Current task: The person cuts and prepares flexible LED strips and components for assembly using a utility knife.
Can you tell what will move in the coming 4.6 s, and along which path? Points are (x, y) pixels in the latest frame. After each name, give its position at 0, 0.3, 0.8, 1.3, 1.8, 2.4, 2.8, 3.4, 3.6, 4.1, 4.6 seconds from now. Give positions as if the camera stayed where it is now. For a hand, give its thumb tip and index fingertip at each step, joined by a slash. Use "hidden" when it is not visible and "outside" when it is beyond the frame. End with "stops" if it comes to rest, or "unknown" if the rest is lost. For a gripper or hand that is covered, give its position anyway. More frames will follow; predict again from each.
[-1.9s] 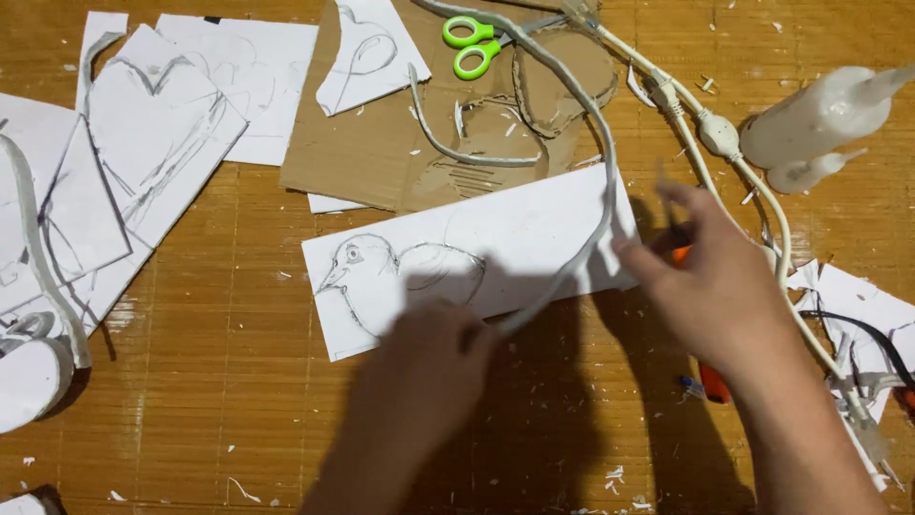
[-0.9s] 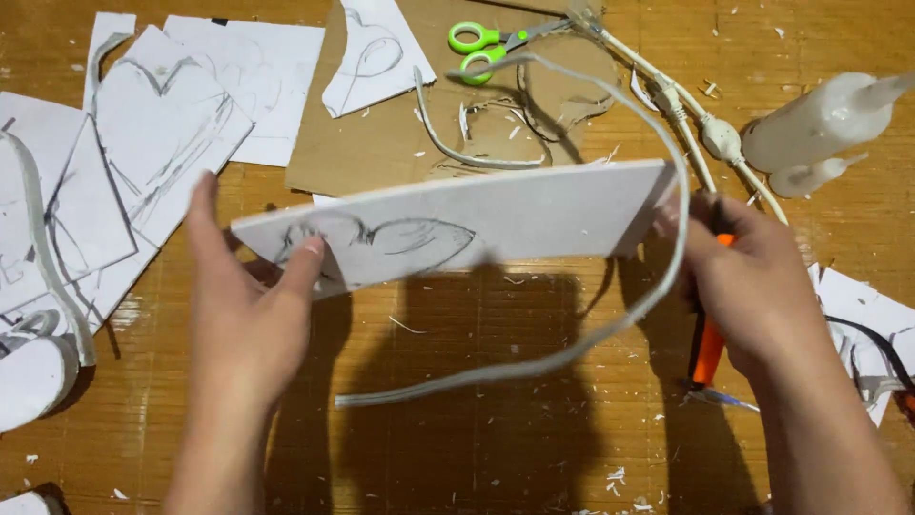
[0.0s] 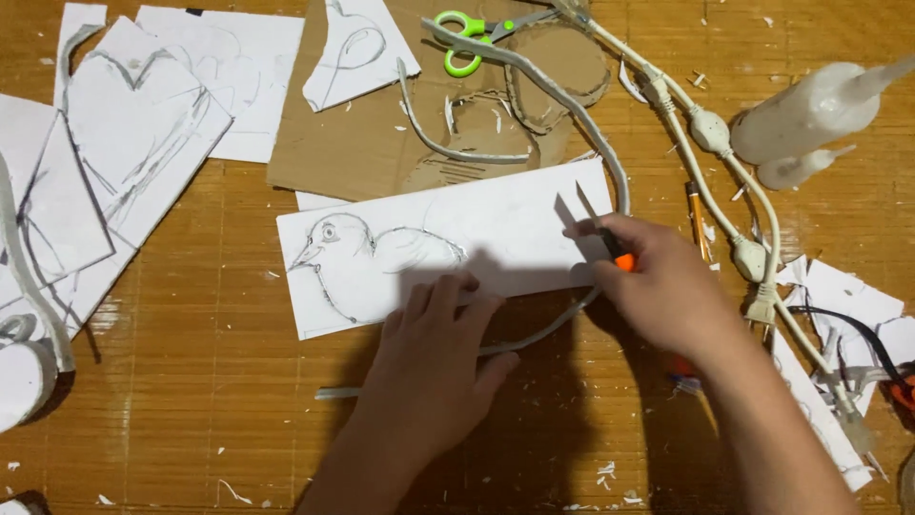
long translucent flexible LED strip: (623, 209) (623, 209) (623, 209) (623, 209) (634, 230) (645, 250) (667, 260) (642, 299) (627, 342) hidden hidden
orange and black utility knife: (626, 265) (629, 266) (624, 271) (623, 284) (675, 250) (670, 258) (694, 289) (670, 306) (671, 305) (680, 289) (661, 277)
white foam board with bird drawing: (448, 248) (453, 248) (453, 248) (453, 248) (453, 248) (453, 248) (453, 248) (485, 351) (479, 332) stops
left hand: (510, 361)/(491, 303) (511, 361)/(492, 304) (513, 364)/(493, 311) (494, 395)/(495, 327) (497, 350)/(492, 351) (530, 382)/(515, 340) (551, 353)/(515, 290) (552, 430)/(533, 382) (526, 423)/(529, 419) (564, 404)/(563, 418) (573, 378)/(603, 344)
right hand: (601, 274)/(575, 240) (602, 272)/(575, 247) (585, 271)/(566, 273) (606, 299)/(571, 302) (627, 248)/(639, 218) (627, 258)/(649, 261) (650, 258)/(637, 271) (619, 276)/(614, 296) (601, 280)/(622, 314) (662, 215)/(615, 227) (647, 219)/(577, 226)

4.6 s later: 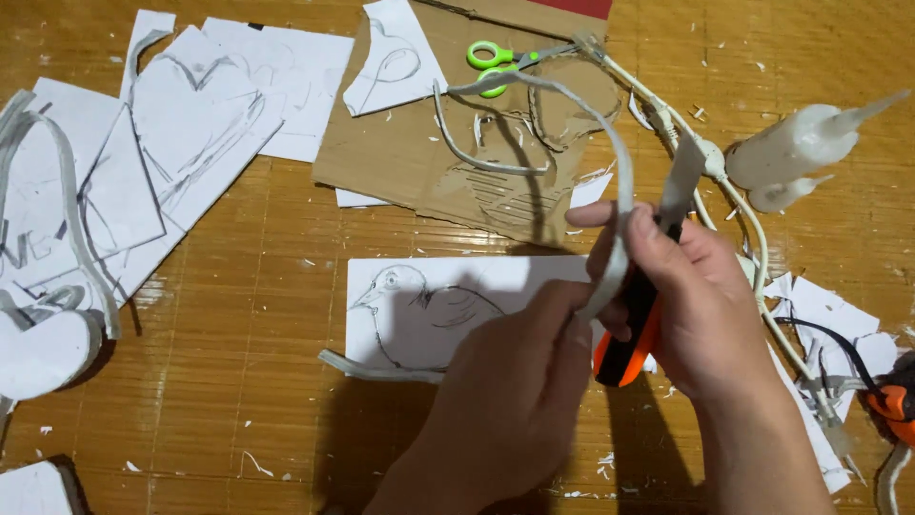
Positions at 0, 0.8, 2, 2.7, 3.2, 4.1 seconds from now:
long translucent flexible LED strip: (619, 257) (610, 245) (610, 266) (604, 265) stops
orange and black utility knife: (650, 265) (651, 267) (663, 256) (659, 254) (657, 250) (641, 248)
left hand: (579, 340)/(603, 315) (568, 318)/(596, 348) (576, 325)/(584, 337) (571, 317)/(572, 311) (565, 311)/(566, 308) (565, 319)/(600, 311)
right hand: (640, 214)/(581, 223) (621, 259)/(577, 251) (598, 238)/(597, 250) (609, 229)/(583, 208) (608, 225)/(583, 201) (606, 220)/(582, 250)

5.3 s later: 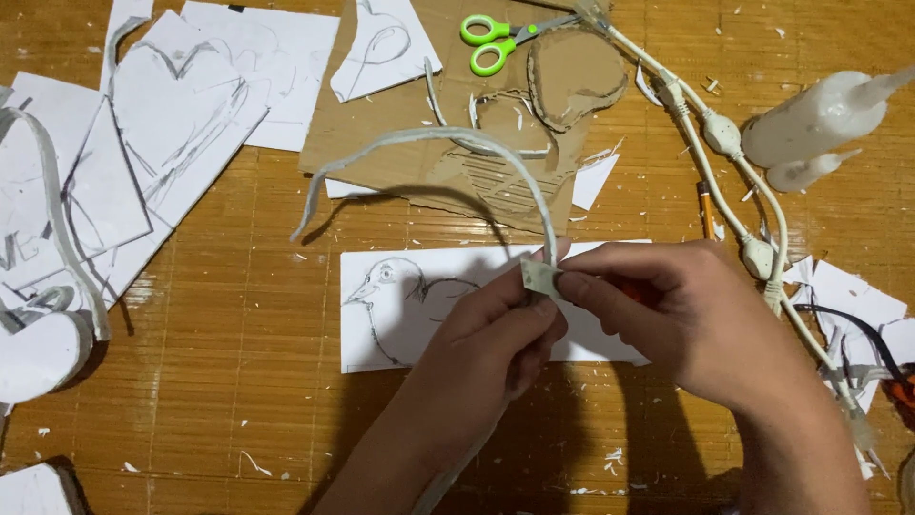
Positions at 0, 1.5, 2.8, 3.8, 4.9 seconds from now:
orange and black utility knife: (629, 289) (584, 277) (582, 276) (581, 275) (608, 314)
left hand: (545, 308)/(575, 288) (535, 295)/(552, 246) (532, 289)/(546, 243) (532, 286)/(548, 249) (543, 294)/(566, 290)
right hand: (577, 295)/(558, 286) (562, 288)/(540, 289) (561, 291)/(542, 285) (559, 285)/(540, 279) (570, 270)/(569, 324)

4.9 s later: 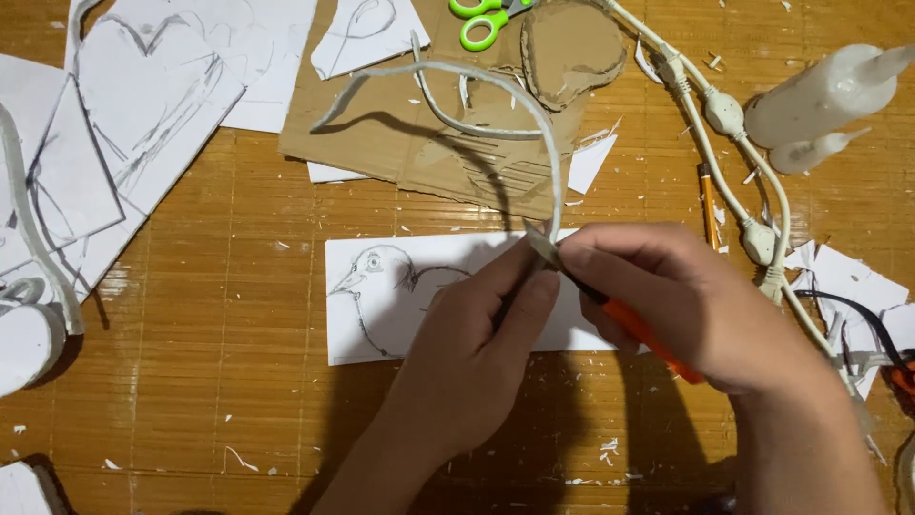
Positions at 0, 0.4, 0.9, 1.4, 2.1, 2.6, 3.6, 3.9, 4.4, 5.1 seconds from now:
long translucent flexible LED strip: (553, 229) (557, 242) (558, 237) (565, 241) (558, 244) (555, 224) (541, 227) (536, 228) (557, 250) (555, 245)
orange and black utility knife: (612, 306) (655, 270) (631, 262) (671, 240) (664, 326) (623, 269) (607, 277) (602, 274) (633, 236) (609, 267)
left hand: (544, 286)/(569, 281) (535, 291)/(548, 246) (542, 304)/(555, 256) (553, 303)/(560, 236) (544, 294)/(565, 255) (533, 284)/(562, 254) (525, 275)/(520, 298) (517, 266)/(527, 293) (542, 299)/(557, 312) (531, 284)/(545, 316)
right hand: (573, 260)/(571, 316) (568, 279)/(563, 266) (572, 265)/(568, 276) (604, 242)/(613, 279) (630, 249)/(585, 303) (570, 282)/(541, 267) (555, 274)/(544, 256) (548, 270)/(533, 269) (565, 218)/(584, 244) (580, 204)/(578, 231)

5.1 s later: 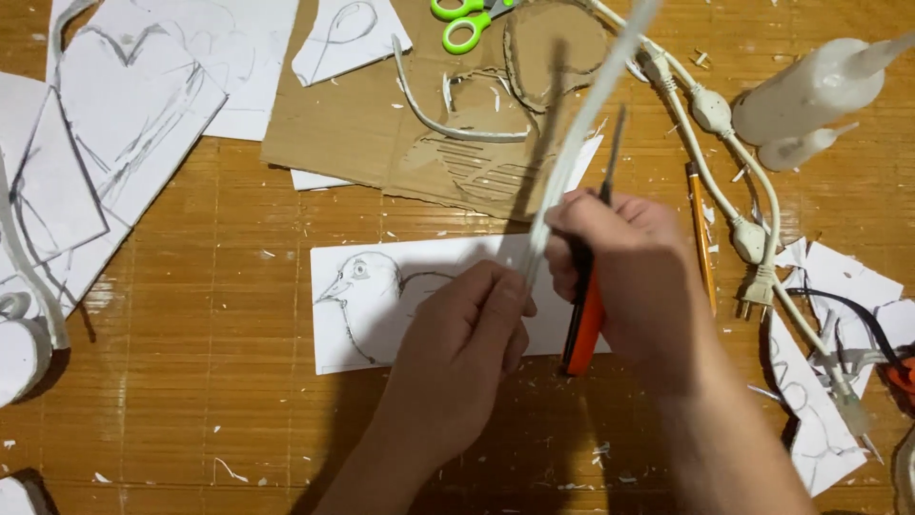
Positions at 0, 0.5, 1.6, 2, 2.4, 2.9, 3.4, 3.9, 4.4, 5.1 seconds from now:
long translucent flexible LED strip: (536, 250) (538, 255) (523, 255) (518, 245) (519, 241) (511, 235) (506, 236) (507, 231) stops
orange and black utility knife: (590, 272) (576, 283) (538, 282) (537, 276) (528, 267) (505, 256) (498, 255) (496, 251) (500, 250) (500, 243)
left hand: (512, 290)/(527, 322) (527, 292)/(573, 282) (503, 303)/(544, 256) (494, 288)/(523, 277) (503, 290)/(524, 325) (492, 280)/(513, 229) (488, 279)/(512, 235) (486, 276)/(511, 231) (488, 277)/(524, 256) (492, 274)/(515, 271)
right hand: (560, 208)/(559, 235) (560, 221)/(558, 262) (544, 293)/(550, 333) (536, 282)/(549, 327) (530, 279)/(558, 327) (522, 269)/(527, 310) (516, 270)/(527, 315) (518, 268)/(534, 317) (523, 269)/(541, 322) (524, 263)/(531, 312)

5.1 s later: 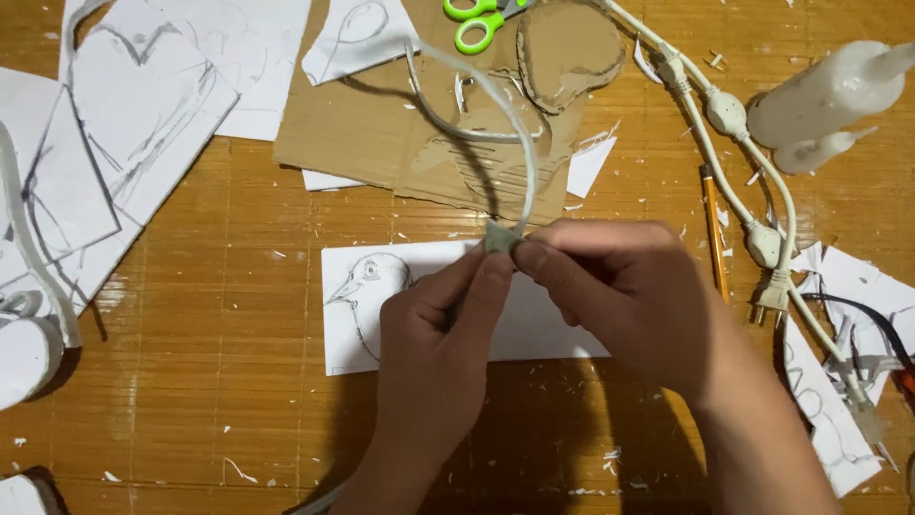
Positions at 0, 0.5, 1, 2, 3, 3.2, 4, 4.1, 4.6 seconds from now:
long translucent flexible LED strip: (520, 226) (530, 237) (535, 234) (532, 234) (532, 235) (533, 235) (531, 234) (526, 229) (548, 254)
orange and black utility knife: (508, 242) (509, 252) (514, 250) (519, 253) (519, 252) (519, 253) (523, 251) (529, 255) (626, 267)
left hand: (499, 273)/(522, 269) (512, 282)/(545, 272) (516, 281)/(539, 280) (520, 283)/(536, 273) (520, 285)/(536, 275) (519, 285)/(533, 268) (525, 281)/(539, 283) (528, 284)/(530, 242) (529, 295)/(563, 310)
right hand: (532, 262)/(539, 311) (533, 269)/(520, 286) (535, 265)/(526, 299) (542, 273)/(539, 312) (540, 272)/(538, 310) (541, 272)/(534, 308) (547, 272)/(552, 317) (548, 272)/(558, 321) (558, 237)/(574, 258)

